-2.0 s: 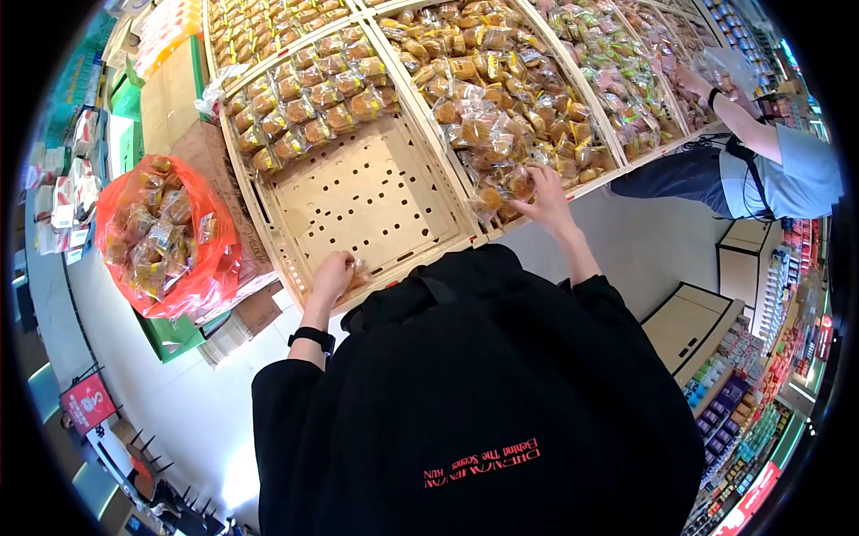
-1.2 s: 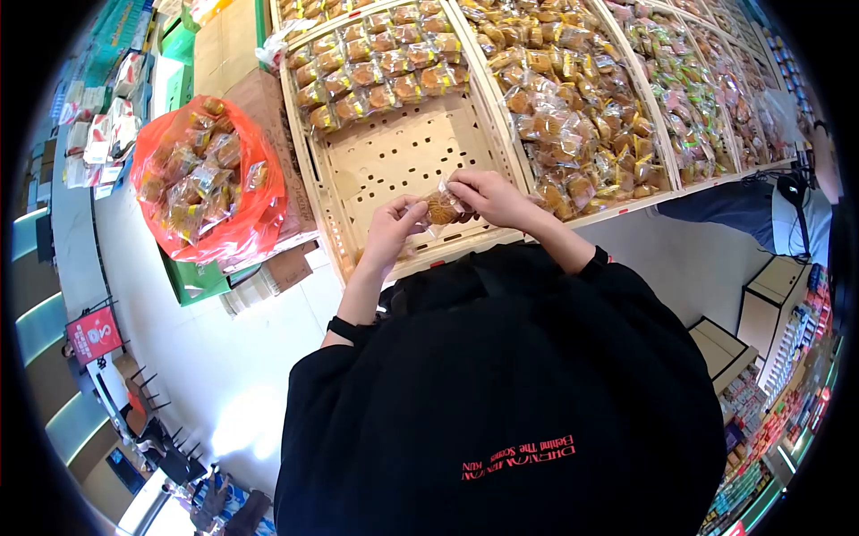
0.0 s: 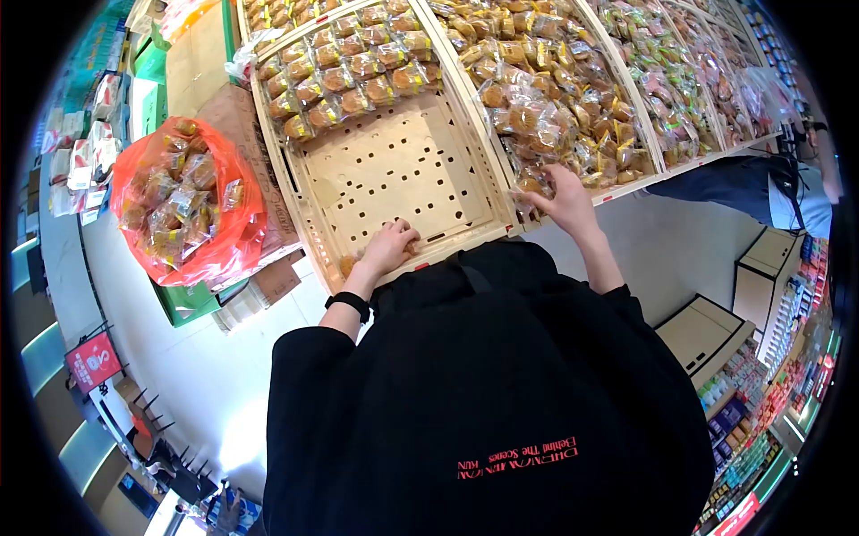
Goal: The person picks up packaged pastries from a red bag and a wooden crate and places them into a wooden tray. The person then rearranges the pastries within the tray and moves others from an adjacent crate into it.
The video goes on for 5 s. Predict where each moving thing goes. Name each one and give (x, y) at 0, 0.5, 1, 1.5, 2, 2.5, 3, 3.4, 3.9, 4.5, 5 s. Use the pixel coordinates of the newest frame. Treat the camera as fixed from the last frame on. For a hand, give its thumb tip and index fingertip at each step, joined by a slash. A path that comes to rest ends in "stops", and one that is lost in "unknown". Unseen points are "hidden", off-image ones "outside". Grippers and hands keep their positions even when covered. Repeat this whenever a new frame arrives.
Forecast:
wrapped brown pastry: (532, 182) (508, 197) (432, 212) (423, 243) (433, 243) stops
wrapped brown pastry: hidden hidden hidden hidden hidden (540, 141) (534, 157) (467, 199) (459, 222) stops
wrapped brown pastry: hidden hidden hidden hidden hidden (510, 147) (510, 147) (510, 147) (510, 147) (500, 149) (451, 198)
left hand: (411, 249)/(416, 236) (418, 228)/(418, 212) (418, 203)/(417, 203) (409, 225)/(409, 219) (416, 239)/(424, 229) (372, 246)/(368, 233) (390, 243)/(384, 228) (420, 221)/(424, 207) (432, 235)/(447, 215) (434, 232)/(446, 208) (446, 189)/(448, 178)
right hand: (529, 191)/(545, 169) (504, 201)/(505, 175) (444, 196)/(440, 179) (427, 230)/(428, 219) (499, 138)/(500, 130) (536, 134)/(551, 111) (540, 149)/(550, 153) (480, 188)/(478, 187) (474, 214)/(473, 210) (505, 142)/(502, 125) (463, 185)/(468, 178)

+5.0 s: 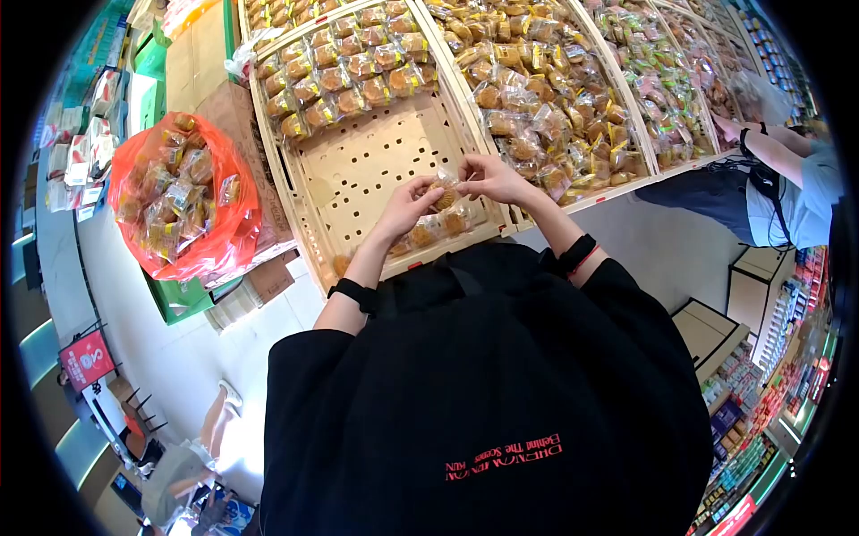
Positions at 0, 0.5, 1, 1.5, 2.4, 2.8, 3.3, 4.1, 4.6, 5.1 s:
wrapped brown pastry: (444, 193) (473, 194) (482, 207) (480, 205) (479, 212) hidden hidden hidden hidden hidden
wrapped brown pastry: hidden hidden (551, 179) (556, 181) (521, 181) (447, 221) (476, 212) stops
wrapped brown pastry: hidden hidden hidden hidden hidden hidden hidden (527, 147) (517, 151) (406, 216)
left hand: (440, 188)/(442, 178) (472, 195)/(468, 186) (480, 201)/(477, 193) (468, 209)/(471, 193) (472, 196)/(469, 190) (418, 225)/(413, 209) (347, 248)/(351, 237) (350, 249)/(352, 237) (357, 240)/(356, 225) (398, 228)/(394, 215)
right hand: (457, 184)/(462, 178) (493, 174)/(495, 164) (559, 175)/(554, 164) (565, 174)/(572, 165) (514, 189)/(526, 164) (451, 237)/(439, 199) (476, 224)/(473, 200) (522, 146)/(539, 135) (510, 159)/(520, 151) (421, 212)/(423, 209)

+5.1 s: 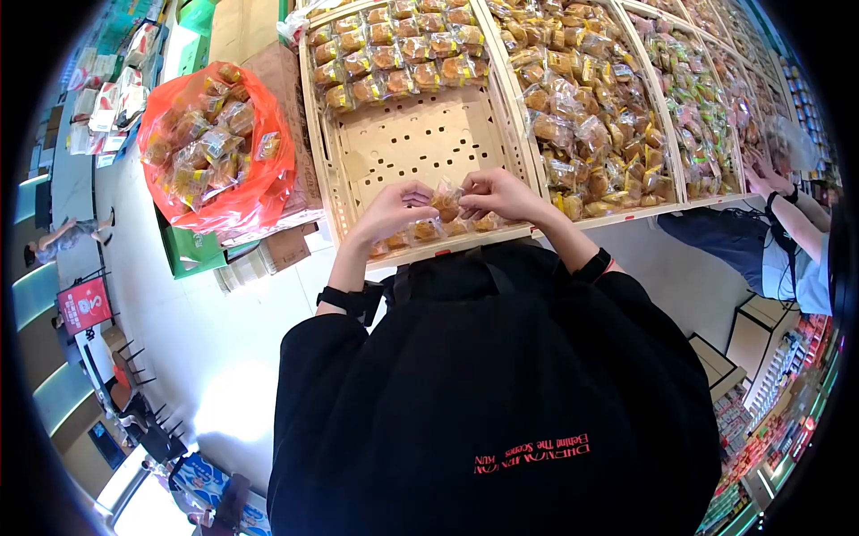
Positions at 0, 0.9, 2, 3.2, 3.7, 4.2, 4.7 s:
wrapped brown pastry: (446, 201) (402, 230) hidden hidden hidden hidden hidden
wrapped brown pastry: (592, 134) (595, 133) (471, 200) (460, 217) stops
wrapped brown pastry: hidden hidden hidden (567, 107) (547, 109) (492, 172) (489, 183)
left hand: (436, 211)/(433, 198) (399, 224)/(405, 203) (461, 200)/(456, 190) (446, 229)/(449, 207) (430, 234)/(441, 208) (460, 189)/(458, 178) (479, 192)/(477, 180)
right hand: (462, 198)/(464, 196) (601, 140)/(605, 134) (472, 216)/(469, 187) (563, 112)/(580, 98) (538, 118)/(555, 102) (499, 172)/(496, 158) (497, 180)/(500, 171)

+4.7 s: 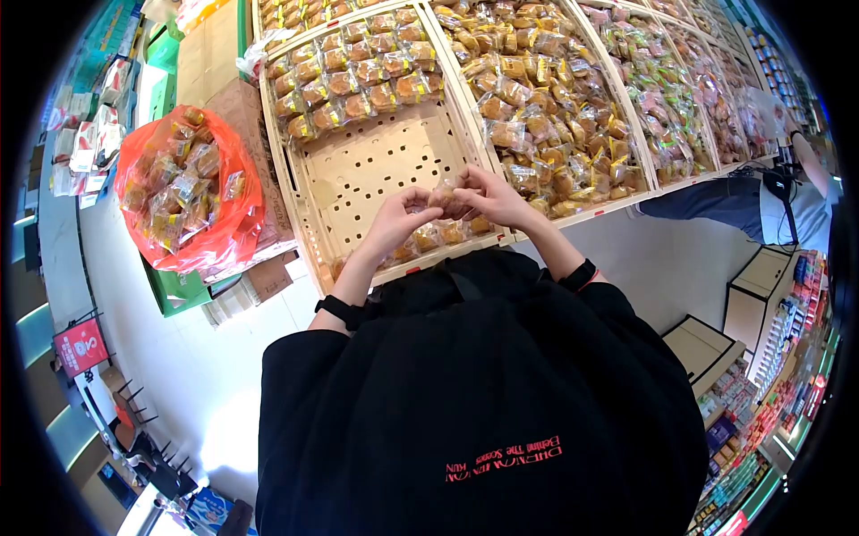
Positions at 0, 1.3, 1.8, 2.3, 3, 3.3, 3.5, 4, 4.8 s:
wrapped brown pastry: (447, 198) (429, 239) (431, 239) hidden hidden hidden hidden hidden hidden
wrapped brown pastry: (506, 134) (506, 134) (508, 132) (460, 215) (458, 226) (463, 231) (461, 231) (458, 231) (452, 230)
wrapped brown pastry: hidden hidden hidden hidden (535, 120) (536, 123) (509, 156) (467, 223) (474, 224)
left hand: (438, 208)/(436, 197) (426, 239)/(425, 227) (426, 240)/(421, 228) (444, 198)/(447, 191) (451, 230)/(446, 219) (465, 232)/(469, 224) (461, 233)/(466, 226) (435, 226)/(435, 210) (405, 238)/(416, 222)
right hand: (454, 194)/(457, 185) (557, 141)/(557, 137) (501, 138)/(522, 120) (473, 220)/(475, 204) (536, 127)/(541, 118) (537, 129)/(549, 111) (512, 167)/(510, 147) (477, 221)/(470, 213) (477, 218)/(472, 207)

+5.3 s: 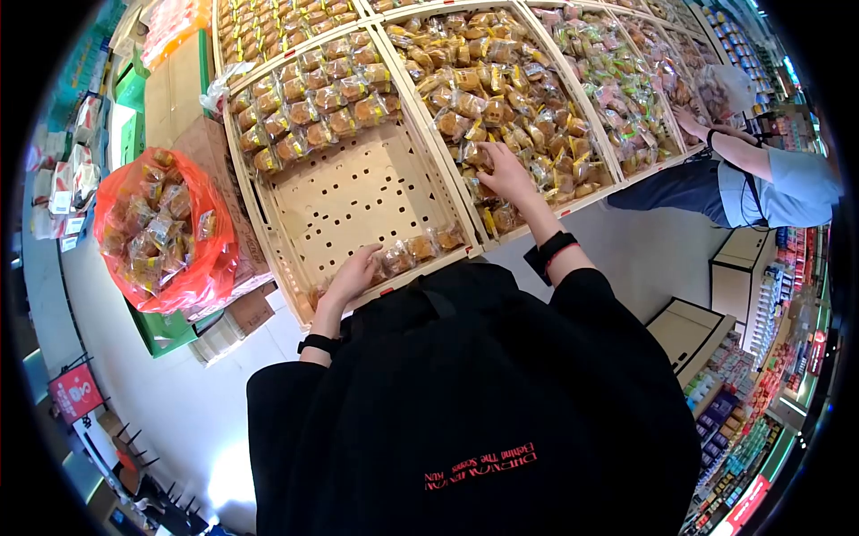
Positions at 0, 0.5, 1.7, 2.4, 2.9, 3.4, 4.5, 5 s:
wrapped brown pastry: (476, 155) (479, 178) (383, 245) (320, 297) hidden hidden hidden hidden
wrapped brown pastry: hidden hidden hidden (471, 104) (466, 105) (366, 260) (348, 280) hidden
wrapped brown pastry: (451, 125) (451, 125) (451, 125) (451, 125) (451, 125) (451, 125) (449, 123) (361, 274)
left hand: (376, 260)/(380, 244) (359, 261)/(361, 245) (387, 258)/(374, 227) (316, 299)/(313, 289) (320, 284)/(315, 267) (369, 272)/(356, 246) (346, 270)/(336, 255) (348, 278)/(335, 267)
right hand: (484, 168)/(482, 144) (486, 185)/(484, 168) (393, 249)/(385, 226) (482, 124)/(486, 111) (466, 112)/(478, 95) (388, 258)/(376, 228) (455, 132)/(457, 108) (383, 272)/(373, 256)

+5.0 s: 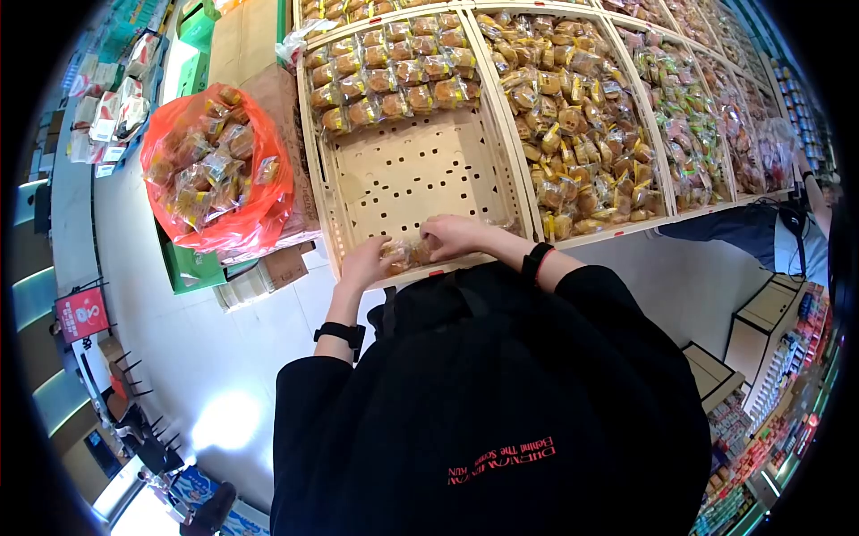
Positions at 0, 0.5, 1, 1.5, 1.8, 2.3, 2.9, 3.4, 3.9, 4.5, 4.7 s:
wrapped pastry with yellow label: hidden hidden hidden hidden hidden hidden (172, 213) (412, 119) (470, 89) stops
left hand: (400, 252)/(388, 239) (423, 238)/(420, 234) (424, 244)/(428, 237) (226, 201)/(220, 188) (203, 220)/(182, 198) (197, 232)/(181, 193) (192, 219)/(164, 203) (330, 228)/(297, 187) (327, 279)/(302, 250) (336, 269)/(316, 239) (336, 269)/(318, 239)
right hand: (437, 253)/(430, 236) (435, 240)/(436, 234) (436, 234)/(431, 224) (448, 215)/(449, 208) (391, 210)/(390, 201) (282, 243)/(277, 235) (303, 247)/(297, 237) (402, 128)/(407, 120) (465, 88)/(484, 82) (466, 84)/(462, 96) (471, 79)/(460, 96)

